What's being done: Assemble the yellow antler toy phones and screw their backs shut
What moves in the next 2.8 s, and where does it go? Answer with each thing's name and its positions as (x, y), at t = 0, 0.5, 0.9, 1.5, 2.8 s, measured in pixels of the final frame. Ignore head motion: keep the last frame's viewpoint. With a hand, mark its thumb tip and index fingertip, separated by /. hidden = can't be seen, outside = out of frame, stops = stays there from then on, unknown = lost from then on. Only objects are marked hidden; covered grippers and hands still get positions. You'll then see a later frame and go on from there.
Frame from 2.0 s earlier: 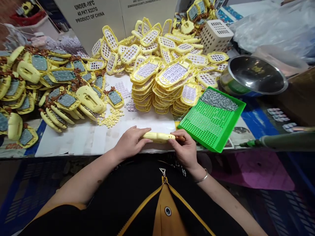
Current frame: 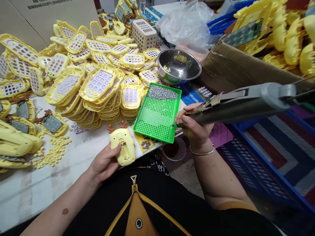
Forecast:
yellow antler toy phone: (123, 146) (123, 151) (125, 157) (124, 157) (124, 161)
grey electric screwdriver: (239, 106) (248, 114) (192, 149) (156, 122) (180, 139)
left hand: (124, 144)/(126, 136) (127, 146)/(126, 135) (130, 154)/(130, 143) (128, 160)/(129, 145) (128, 157)/(131, 146)
right hand: (183, 117)/(185, 110) (188, 124)/(192, 115) (149, 161)/(150, 145) (134, 137)/(135, 127) (121, 158)/(128, 148)

